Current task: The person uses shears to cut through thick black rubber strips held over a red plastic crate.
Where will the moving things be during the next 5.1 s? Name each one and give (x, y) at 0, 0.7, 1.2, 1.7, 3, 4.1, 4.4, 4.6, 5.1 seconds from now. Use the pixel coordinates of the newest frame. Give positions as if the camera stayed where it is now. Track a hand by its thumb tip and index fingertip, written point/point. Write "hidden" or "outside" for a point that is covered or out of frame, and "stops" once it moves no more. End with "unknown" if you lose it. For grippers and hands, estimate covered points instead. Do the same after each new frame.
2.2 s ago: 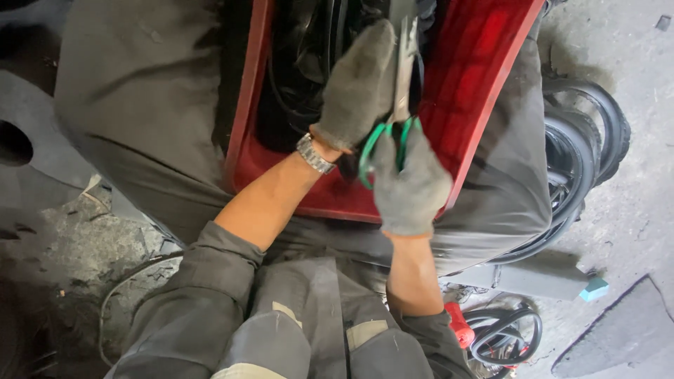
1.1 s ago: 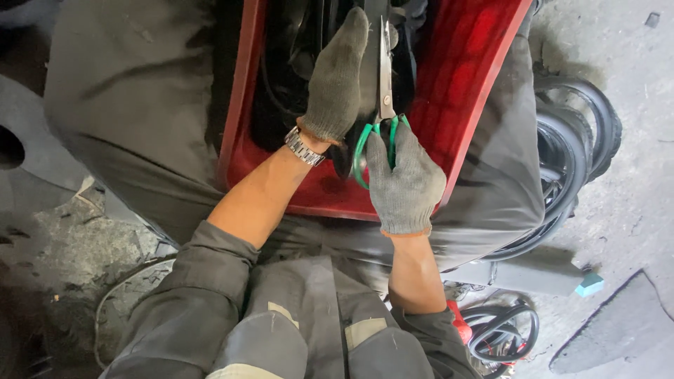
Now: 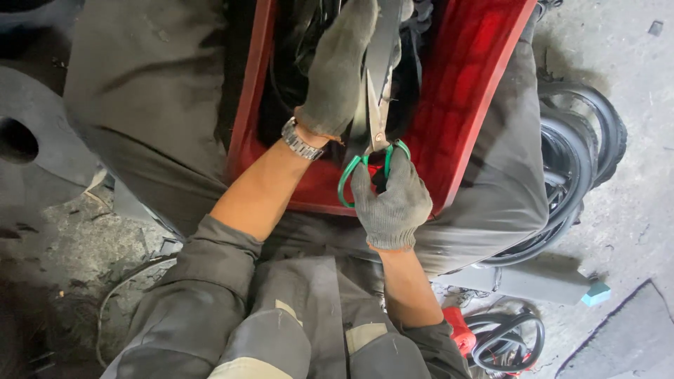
green-handled shears: (379, 140) (391, 122) (381, 148) (372, 136) (372, 136) (376, 137) (381, 127) (384, 127) (392, 134)
left hand: (357, 23)/(383, 1) (368, 32)/(387, 14) (359, 26)/(387, 16) (344, 14)/(379, 19) (357, 20)/(369, 10) (352, 17)/(384, 17) (365, 9)/(401, 32) (363, 28)/(395, 35) (368, 32)/(385, 20)
right hand: (360, 163)/(386, 152) (377, 147)/(399, 132) (376, 170)/(396, 147) (352, 158)/(381, 148) (353, 159)/(373, 157) (357, 156)/(387, 144) (358, 147)/(382, 141) (365, 146)/(392, 132) (384, 155)/(399, 141)

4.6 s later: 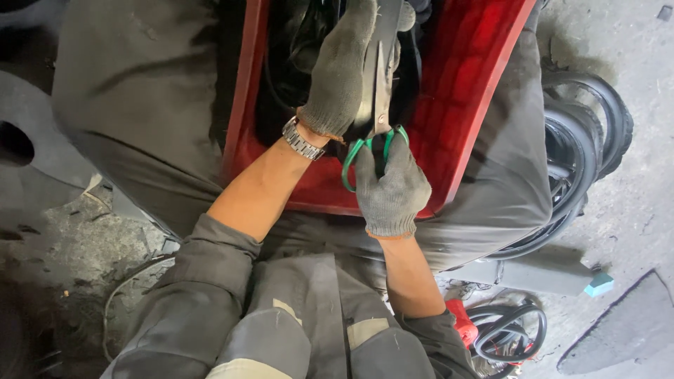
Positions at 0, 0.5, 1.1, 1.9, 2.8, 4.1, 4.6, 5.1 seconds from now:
green-handled shears: (381, 123) (390, 131) (375, 142) (392, 112) (370, 143) (374, 159) (381, 130) (394, 114)
left hand: (357, 21)/(391, 28) (363, 26)/(380, 12) (347, 9)/(384, 18) (365, 40)/(372, 2) (355, 20)/(377, 32) (363, 18)/(398, 14) (366, 34)/(379, 5) (367, 25)/(394, 7)
right hand: (362, 144)/(390, 128) (382, 152)/(397, 137) (361, 162)/(383, 146) (381, 138)/(404, 120) (353, 164)/(376, 156) (364, 178)/(380, 162) (362, 154)/(387, 140) (384, 140)/(397, 121)

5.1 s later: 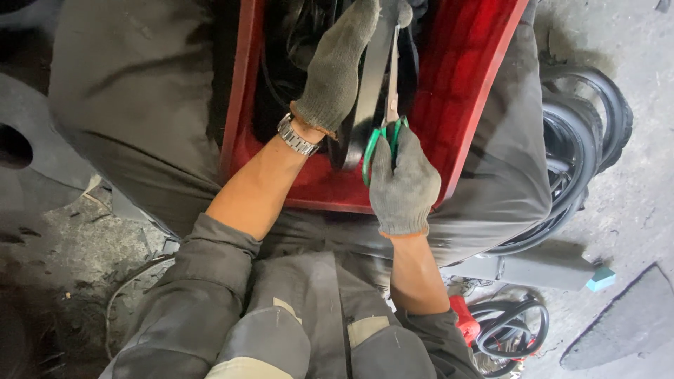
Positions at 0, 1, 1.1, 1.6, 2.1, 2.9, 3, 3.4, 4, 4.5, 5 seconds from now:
green-handled shears: (392, 112) (376, 151) (374, 148) (379, 126) (386, 119) (368, 152) (367, 152) (375, 157) (366, 158) (369, 131) (377, 123)
black rubber strip loop: (375, 63) (381, 55) (378, 55) (383, 59) (379, 64) (363, 61) (362, 61) (360, 66) (361, 61) (369, 54) (363, 66)
left hand: (362, 22)/(390, 3) (357, 29)/(384, 5) (359, 22)/(387, 3) (371, 28)/(401, 37) (368, 42)/(382, 24) (344, 9)/(383, 22) (343, 9)/(382, 19) (345, 10)/(384, 19) (347, 9)/(380, 23) (350, 35)/(376, 20) (350, 25)/(377, 7)
right hand: (382, 137)/(396, 118) (357, 177)/(377, 162) (356, 172)/(380, 155) (358, 149)/(379, 143) (368, 145)/(390, 130) (357, 170)/(382, 155) (354, 172)/(378, 156) (369, 177)/(374, 166) (352, 178)/(370, 167) (347, 153)/(376, 140) (368, 147)/(380, 132)

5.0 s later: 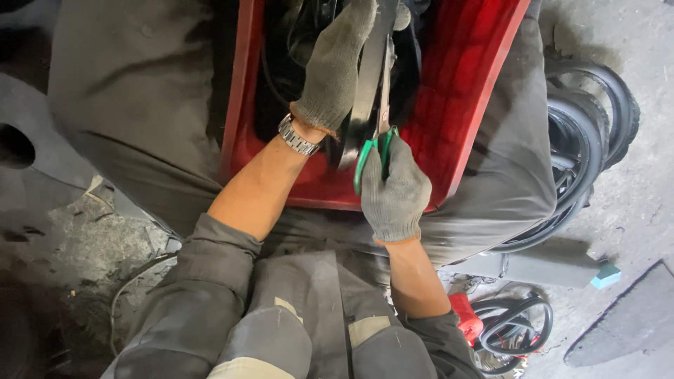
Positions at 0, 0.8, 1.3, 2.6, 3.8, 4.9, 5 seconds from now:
green-handled shears: (383, 121) (387, 122) (373, 154) (383, 119) (395, 87) (381, 108) (385, 104)
left hand: (359, 21)/(387, 4) (366, 31)/(386, 16) (351, 12)/(383, 23) (366, 42)/(369, 8) (371, 40)/(376, 5) (361, 22)/(384, 11) (364, 24)/outside
right hand: (373, 145)/(387, 130) (377, 146)/(393, 132) (354, 176)/(377, 159) (373, 140)/(389, 126) (379, 112)/(394, 106) (362, 131)/(378, 125) (371, 129)/(387, 118)

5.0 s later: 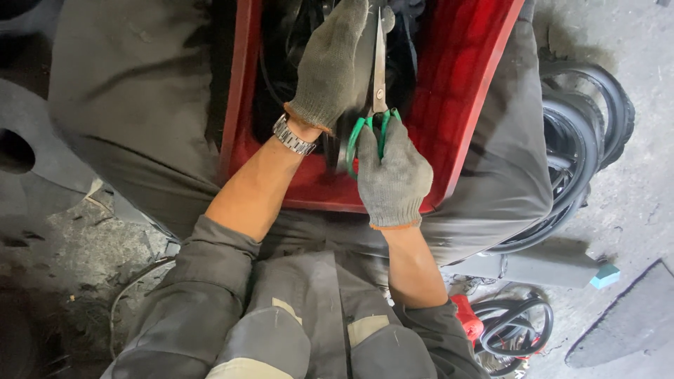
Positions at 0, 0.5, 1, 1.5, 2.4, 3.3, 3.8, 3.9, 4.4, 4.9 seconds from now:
green-handled shears: (379, 102) (367, 143) (369, 144) (367, 124) (368, 140) (381, 122) (372, 150) (372, 145) (379, 120) (372, 146)
left hand: (356, 22)/outside (367, 35)/(374, 11) (363, 14)/(399, 20) (361, 22)/(397, 19) (355, 29)/(383, 9) (353, 41)/(374, 22) (360, 32)/(392, 28) (362, 46)/(377, 27) (358, 33)/(368, 16) (351, 11)/(390, 21)
right hand: (366, 127)/(382, 117) (353, 164)/(371, 148) (351, 163)/(379, 149) (345, 147)/(376, 131) (353, 158)/(375, 142) (368, 141)/(381, 132) (357, 167)/(381, 150) (355, 163)/(375, 156) (361, 144)/(380, 136) (367, 165)/(379, 150)

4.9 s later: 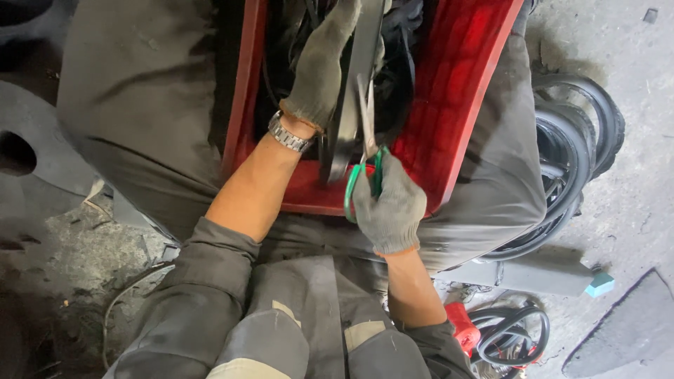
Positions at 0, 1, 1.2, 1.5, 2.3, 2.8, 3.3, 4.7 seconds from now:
green-handled shears: (371, 146) (374, 134) (375, 128) (377, 125) (378, 121) (376, 124) (388, 108) (391, 100)
black rubber strip loop: (359, 65) (382, 59) (381, 56) (374, 60) (379, 55) (375, 55) (379, 62) (375, 65)
left hand: (350, 13)/(387, 23) (375, 24)/(403, 12) (366, 29)/(390, 7) (365, 26)/(392, 15) (365, 39)/(383, 18) (351, 38)/(380, 19) (366, 43)/(389, 20) (362, 32)/(397, 19)
right hand: (365, 165)/(377, 150) (352, 152)/(375, 151) (352, 148)/(374, 145) (355, 143)/(375, 145) (356, 139)/(377, 139) (355, 144)/(378, 133) (365, 132)/(389, 127) (367, 126)/(398, 112)

